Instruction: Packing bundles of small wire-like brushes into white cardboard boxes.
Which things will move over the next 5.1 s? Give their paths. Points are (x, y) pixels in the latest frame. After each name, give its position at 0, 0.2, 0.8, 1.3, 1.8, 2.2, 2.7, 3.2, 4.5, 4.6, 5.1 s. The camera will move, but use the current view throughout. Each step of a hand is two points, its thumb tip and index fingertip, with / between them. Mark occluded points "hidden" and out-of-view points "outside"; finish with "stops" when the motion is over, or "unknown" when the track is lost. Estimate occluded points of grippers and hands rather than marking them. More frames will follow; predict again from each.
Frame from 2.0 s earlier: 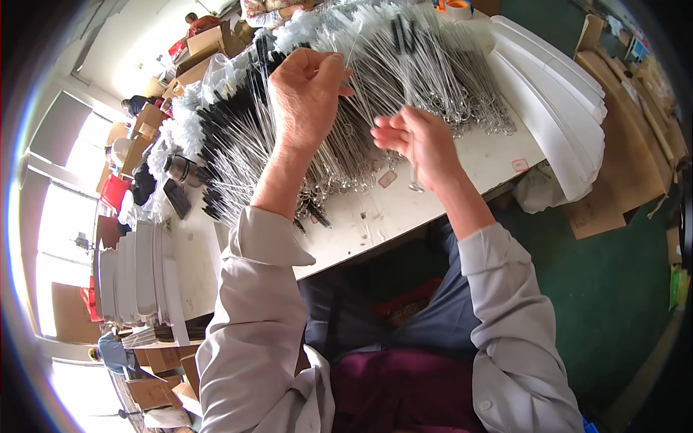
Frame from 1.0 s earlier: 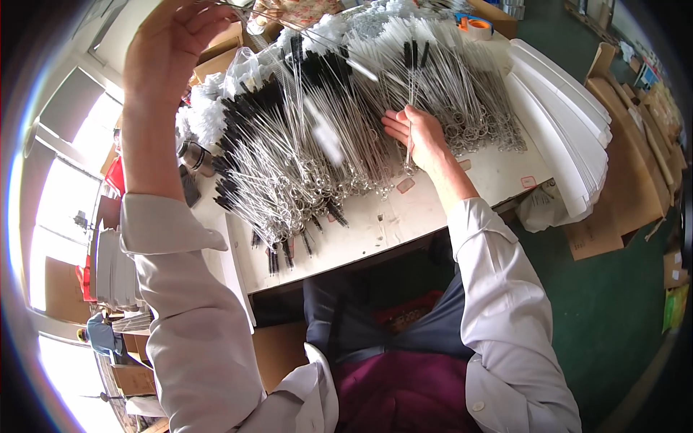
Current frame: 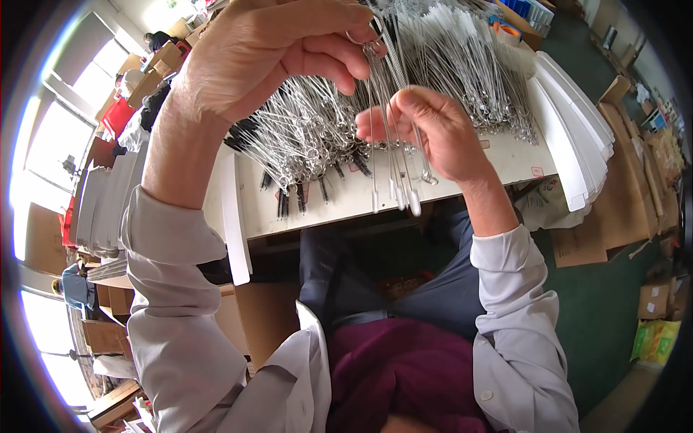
bundle of black-bristled wire brushes: (408, 97) (389, 132) (365, 166) (362, 185) (360, 204) (340, 218) (356, 216) (345, 225) (327, 254) (325, 252) hidden
white-bristled wire brushes on a ring: (387, 128) (382, 151) (369, 186) (363, 198) (363, 215) (346, 228) (360, 223) (348, 231) (339, 261) (336, 259) hidden
long white cardboard box: (233, 211) (233, 211) (233, 211) (233, 211) (233, 211) (233, 211) (233, 211) (217, 216) (226, 224) (230, 228) (264, 236)
left hand: (340, 3)/(350, 21) (328, 31)/(348, 49) (312, 104)/(316, 110) (308, 140)/(311, 147) (326, 215)/(323, 206) (346, 218)/(359, 228) (288, 227)/(273, 224) (222, 213)/(223, 226) (228, 209)/(243, 197) (235, 211)/(251, 202) (278, 228)/(302, 221)
right hand: (407, 89)/(390, 120) (392, 133)/(370, 165) (393, 211)/(377, 229) (389, 228)/(377, 239) (386, 237)/(383, 255) (375, 250)/(375, 268) (378, 240)/(373, 231) (369, 245)/(362, 239) (366, 266)/(364, 259) (364, 265)/(362, 258) (334, 264)/(341, 224)

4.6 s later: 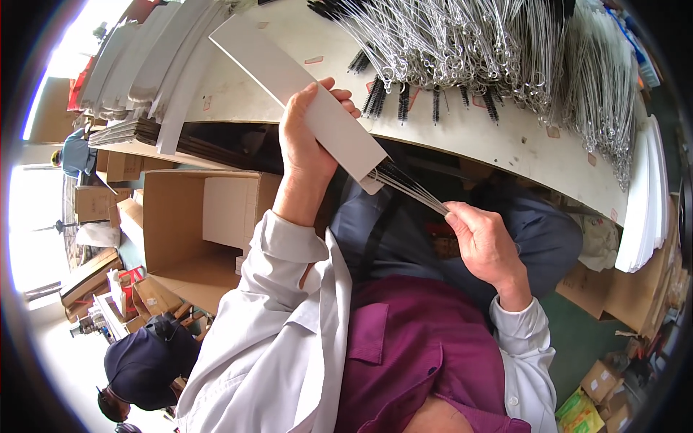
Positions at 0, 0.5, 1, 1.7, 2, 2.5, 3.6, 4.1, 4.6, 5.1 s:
white-bristled wire brushes on a ring: (417, 194) hidden hidden (477, 205) (465, 216) hidden hidden hidden hidden hidden
long white cardboard box: (301, 104) (355, 134) (374, 186) (387, 214) (395, 219) (404, 220) (418, 213) (439, 216) stops
left hand: (312, 85)/(334, 81) (366, 128)/(395, 131) (415, 224)/(435, 176) (411, 222)/(412, 195) (418, 226)/(418, 202) (422, 228)/(418, 206) (431, 226)/(414, 201) (437, 239)/(438, 192) (432, 240)/(444, 206) (435, 232)/(432, 200)
right hand: (449, 217)/(448, 207) (416, 200)/(442, 156) (442, 216)/(455, 193) (510, 184)/(516, 181) (483, 195)/(475, 200) (459, 209)/(469, 172) (447, 224)/(460, 199) (457, 220)/(450, 205) (455, 219)/(454, 213) (441, 215)/(442, 212)

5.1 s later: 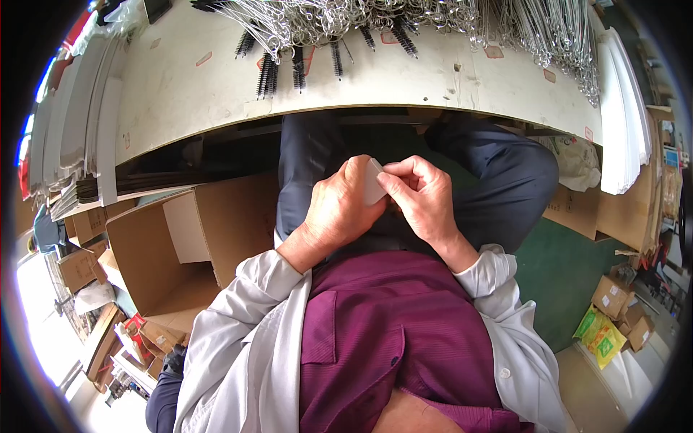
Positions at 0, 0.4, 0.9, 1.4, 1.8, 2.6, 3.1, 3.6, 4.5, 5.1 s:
long white cardboard box: (371, 184) (375, 183) (376, 185) (369, 182) (358, 183) (129, 147) (104, 134) stops
left hand: (383, 194)/(369, 162) (386, 194)/(371, 165) (383, 197)/(369, 172) (379, 195)/(362, 162) (376, 192)/(360, 161) (150, 168)/(141, 163) (113, 141)/(110, 138) (166, 98)/(159, 87) (240, 71)/(237, 63) (229, 74)/(224, 62)
right hand: (381, 176)/(383, 172) (387, 168)/(393, 173) (391, 168)/(393, 178) (371, 190)/(375, 156) (372, 188)/(369, 159) (388, 80)/(385, 72) (388, 81)/(386, 76) (418, 91)/(421, 89) (600, 163)/(619, 156) (621, 161)/(643, 160)

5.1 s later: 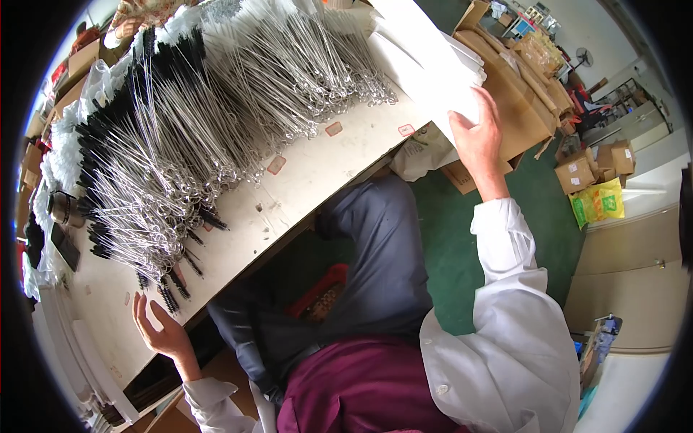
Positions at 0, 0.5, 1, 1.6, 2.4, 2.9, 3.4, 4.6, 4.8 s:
long white cardboard box: (431, 60) (234, 276) (230, 286) (234, 301) (240, 302) (242, 289) (240, 257) (257, 240) (254, 240)
left hand: (150, 303)/(141, 297) (273, 279)/(255, 232) (261, 279)/(237, 242) (263, 290)/(242, 255) (266, 291)/(249, 260) (261, 293)/(239, 261) (254, 272)/(226, 240) (232, 290)/(218, 259) (228, 291)/(216, 262)
right hand: (451, 114)/(466, 88) (317, 263)/(287, 241) (307, 245)/(289, 218) (285, 260)/(285, 245) (291, 277)/(269, 244) (293, 264)/(269, 237) (288, 236)/(261, 212) (310, 210)/(296, 166) (308, 210)/(297, 165)

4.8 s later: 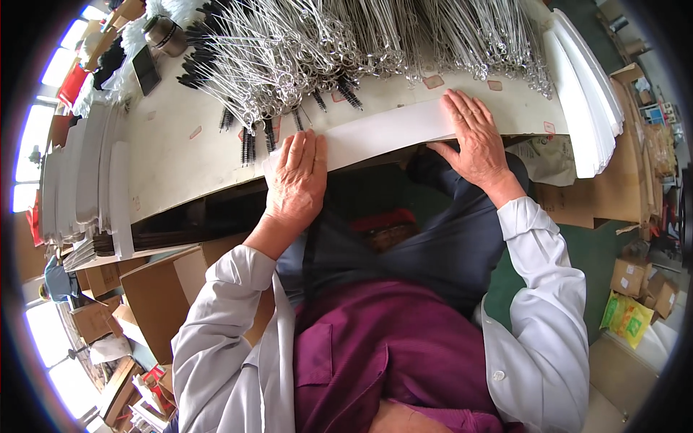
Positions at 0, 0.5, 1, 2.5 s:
long white cardboard box: (370, 136) (361, 161) (350, 200) (361, 217)
left hand: (312, 171)/(319, 136) (278, 196)/(282, 167) (368, 215)/(358, 163) (371, 230)/(361, 204)
right hand: (434, 140)/(448, 95) (453, 149)/(441, 127) (405, 175)/(388, 150) (370, 221)/(376, 193)

